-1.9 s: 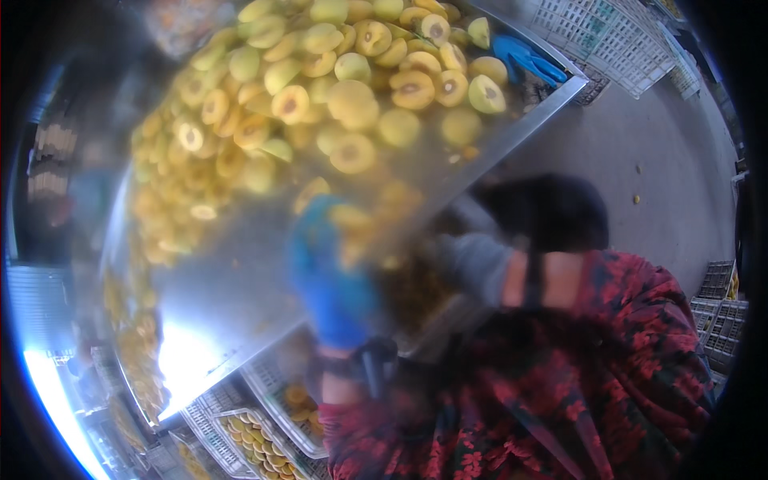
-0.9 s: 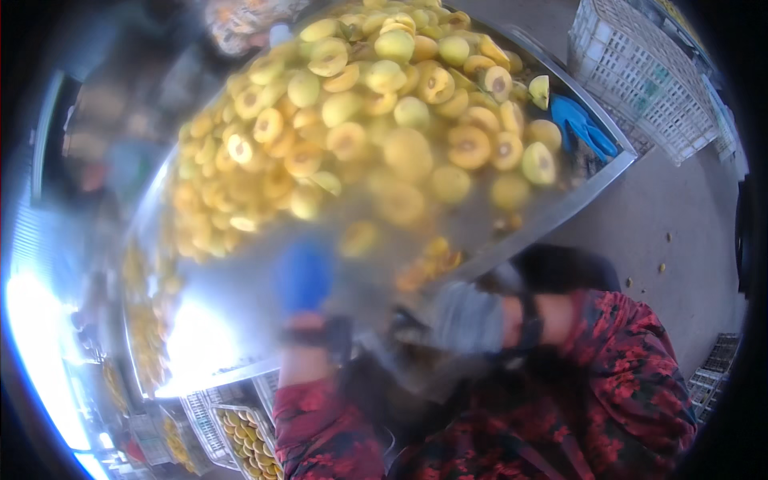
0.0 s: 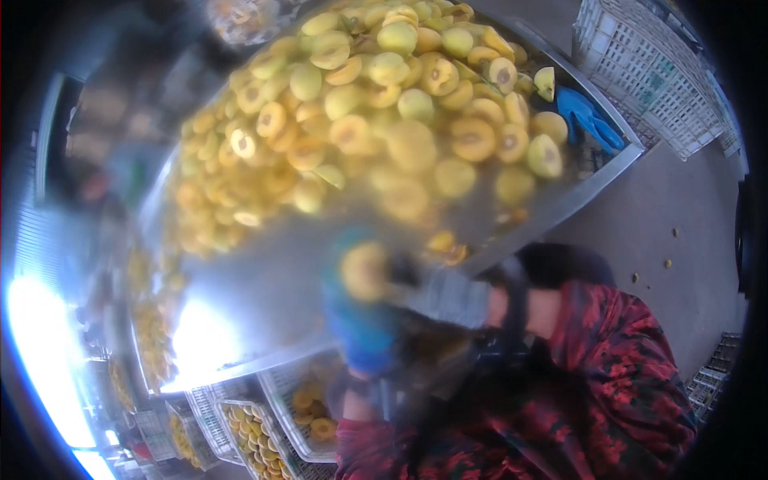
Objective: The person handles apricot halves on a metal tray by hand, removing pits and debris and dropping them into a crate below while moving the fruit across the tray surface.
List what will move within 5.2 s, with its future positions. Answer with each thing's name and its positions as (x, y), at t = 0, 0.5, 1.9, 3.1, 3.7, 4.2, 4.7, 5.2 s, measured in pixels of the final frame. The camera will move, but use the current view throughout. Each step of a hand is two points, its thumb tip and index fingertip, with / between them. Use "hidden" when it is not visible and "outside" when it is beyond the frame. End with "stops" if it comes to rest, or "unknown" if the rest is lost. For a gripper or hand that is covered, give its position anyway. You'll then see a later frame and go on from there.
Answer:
yellow apricot half: (365, 271) (357, 285) (403, 294) hidden hidden hidden hidden hidden
yellow apricot half: (406, 198) (406, 198) (406, 198) (406, 198) (408, 227) (361, 262) (361, 277) (374, 272)
small metal pitting knife: (402, 271) (390, 297) (414, 333) hidden hidden (400, 294) (390, 298) (388, 306)
left hand: (360, 270)/(365, 235) (309, 282)/(339, 249) (376, 308)/(402, 281) (350, 233)/(338, 206) (388, 236)/(378, 198) (346, 267)/(343, 245) (371, 272)/(353, 257) (327, 283)/(341, 250)
right hand: (374, 295)/(372, 260) (388, 302)/(396, 298) (408, 368)/(411, 366) (458, 336)/(452, 327) (447, 340)/(446, 332) (402, 305)/(403, 290) (397, 298)/(399, 298) (395, 312)/(392, 306)

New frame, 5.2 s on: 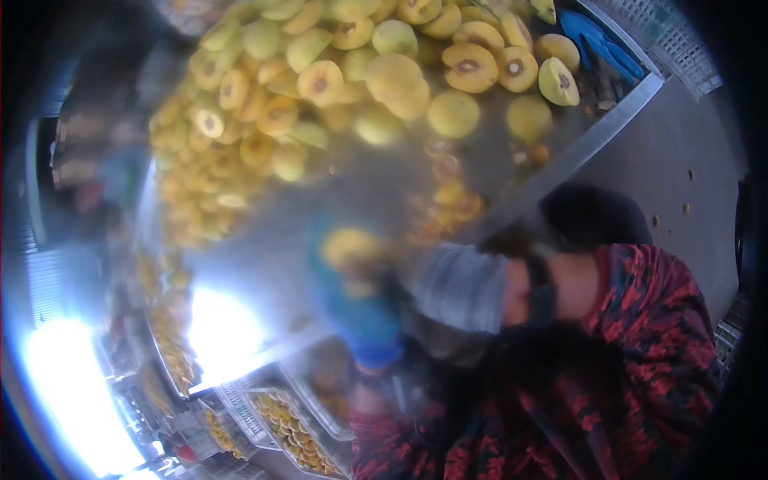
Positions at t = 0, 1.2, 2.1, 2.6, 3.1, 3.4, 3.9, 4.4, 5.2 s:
yellow apricot half: (354, 254) (398, 272) hidden hidden hidden hidden hidden hidden hidden
yellow apricot half: (289, 162) (289, 162) (289, 162) (290, 161) (302, 246) (354, 268) (365, 270) (371, 276) (401, 285)
small metal pitting knife: (390, 281) (413, 317) hidden hidden (412, 288) (405, 270) (404, 282) (404, 298) (427, 317)
left hand: (309, 269)/(323, 222) (364, 265)/(384, 247) (277, 359)/(274, 346) (308, 172)/(274, 147) (265, 248)/(291, 215) (307, 273)/(327, 224) (360, 272)/(340, 237) (344, 268)/(351, 238) (379, 277)/(388, 253)
right hand: (398, 288)/(394, 280) (410, 355)/(414, 359) (462, 306)/(461, 296) (463, 302)/(456, 284) (421, 309)/(407, 284) (403, 281)/(408, 269) (402, 285)/(399, 283) (408, 309)/(395, 289) (424, 359)/(436, 354)

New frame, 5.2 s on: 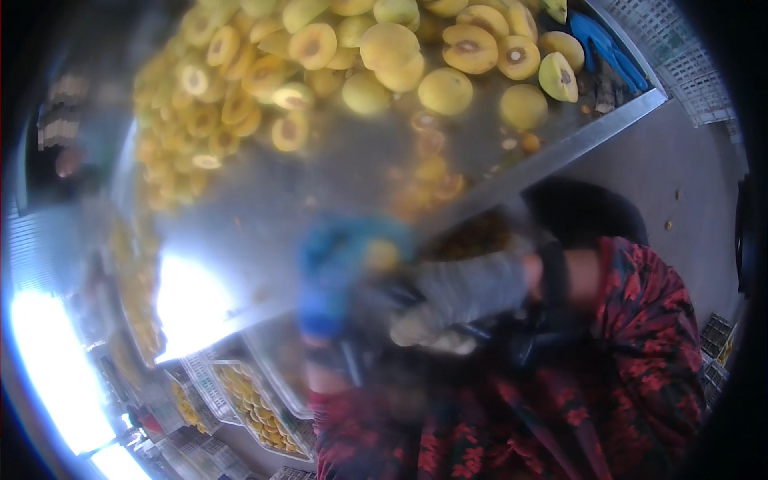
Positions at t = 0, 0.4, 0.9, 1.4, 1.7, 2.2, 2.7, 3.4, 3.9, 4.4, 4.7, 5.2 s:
yellow apricot half: (380, 254) (350, 255) hidden hidden hidden hidden hidden hidden hidden hidden hidden hidden
yellow apricot half: (289, 131) (289, 131) (289, 131) (299, 127) (290, 146) (324, 231) (338, 243) (348, 231) (359, 237) (381, 236) (389, 228) (332, 271)
small metal pitting knife: (403, 294) (394, 294) hidden hidden hidden (383, 240) (379, 261) (377, 267) (385, 276) (397, 286) (406, 280) (417, 289)
left hand: (355, 246)/(367, 223) (311, 237)/(344, 203) (232, 328)/(216, 313) (303, 132)/(286, 116) (272, 148)/(289, 133) (278, 214)/(310, 182) (346, 232)/(329, 213) (318, 242)/(337, 197) (332, 223)/(353, 214) (364, 228)/(380, 220) (352, 219)/(363, 212) (401, 231)/(412, 230)
right hand: (397, 339)/(410, 335) (396, 326)/(398, 316) (428, 275)/(424, 265) (416, 312)/(420, 292) (427, 296)/(427, 280) (378, 245)/(389, 238) (374, 265)/(374, 261) (371, 287)/(368, 267) (390, 277)/(377, 262) (405, 294)/(383, 284) (397, 309)/(381, 286) (416, 332)/(392, 336)

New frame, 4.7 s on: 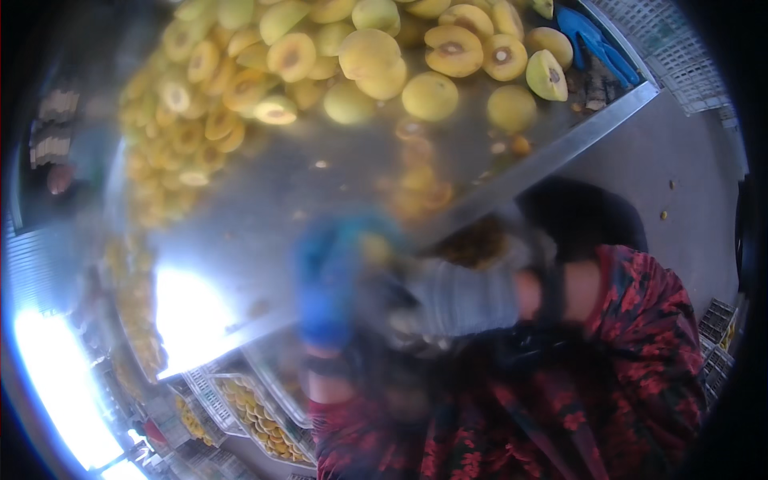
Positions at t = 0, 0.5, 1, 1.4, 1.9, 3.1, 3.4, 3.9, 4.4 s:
yellow apricot half: (374, 248) (323, 290) (280, 325) hidden hidden hidden hidden hidden hidden
small metal pitting knife: (398, 293) (408, 305) hidden hidden hidden hidden hidden hidden hidden
left hand: (339, 236)/(351, 227) (387, 249)/(400, 246) (277, 317)/(269, 297) (237, 193)/(196, 155) (302, 21)/(281, 25) (225, 91)/(220, 90) (241, 152)/(242, 136) (162, 135)/(163, 127) (201, 172)/(206, 156)
right hand: (391, 322)/(373, 300) (408, 350)/(386, 352) (442, 310)/(432, 292) (429, 310)/(435, 304) (428, 279)/(425, 275) (402, 274)/(383, 233) (404, 255)/(396, 221) (408, 240)/(398, 205) (388, 229)/(390, 193)

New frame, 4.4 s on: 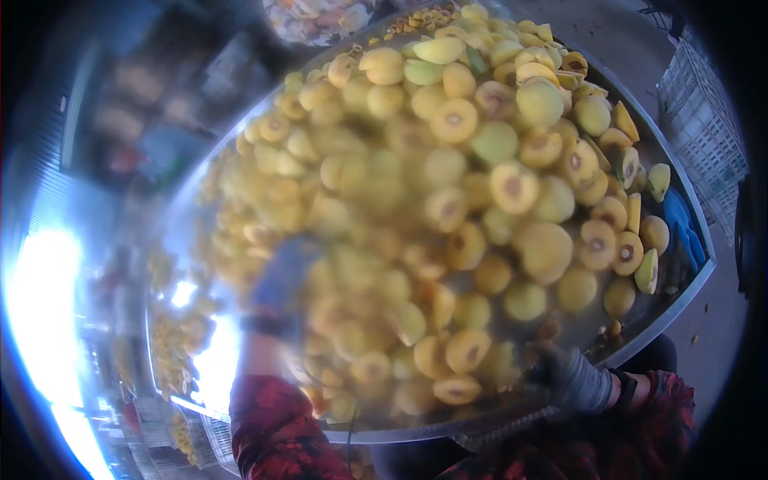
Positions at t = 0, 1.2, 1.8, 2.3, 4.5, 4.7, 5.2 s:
yellow apricot half: hidden (490, 437) (458, 409) (447, 415) (451, 409) (455, 413) (452, 423)
small metal pitting knife: hidden (513, 383) (513, 374) (476, 425) (483, 452) hidden hidden
left hand: (310, 260)/(319, 245) (475, 447)/(474, 418) (462, 409)/(450, 385) (460, 408)/(459, 401) (448, 405)/(453, 377) (441, 406)/(451, 376) (457, 415)/(441, 395)
right hand: (517, 388)/(523, 358) (495, 413)/(476, 385) (485, 400)/(485, 363) (479, 422)/(478, 415) (496, 462)/(486, 443) (518, 444)/(512, 434) (536, 421)/(531, 413)

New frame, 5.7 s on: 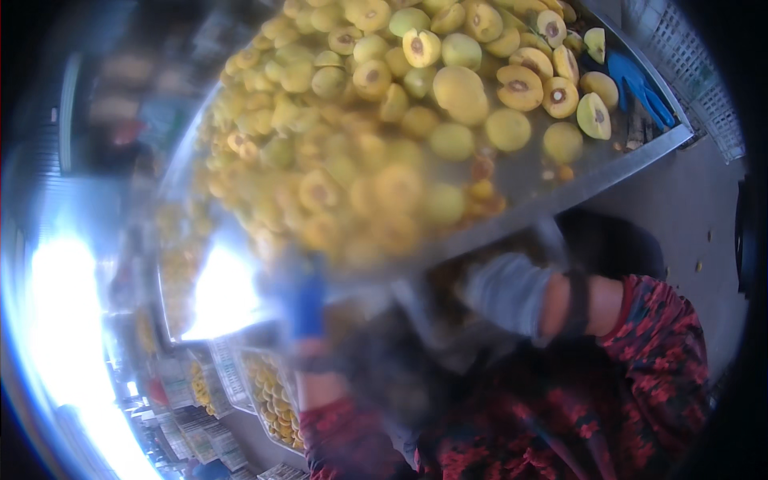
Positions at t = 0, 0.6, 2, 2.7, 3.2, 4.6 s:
yellow apricot half: hidden hidden (393, 261) (417, 264) (387, 267) hidden
small metal pitting knife: hidden (423, 282) (414, 284) (432, 300) (442, 311) (431, 269)
left hand: (315, 261)/(291, 245) (328, 232)/(309, 213) (405, 246)/(395, 230) (401, 253)/(413, 245) (386, 255)/(374, 241) (396, 241)/(396, 214)
right hand: (471, 299)/(463, 283) (425, 305)/(430, 279) (419, 301)/(411, 284) (422, 318)/(423, 309) (456, 315)/(447, 290) (432, 260)/(433, 267)

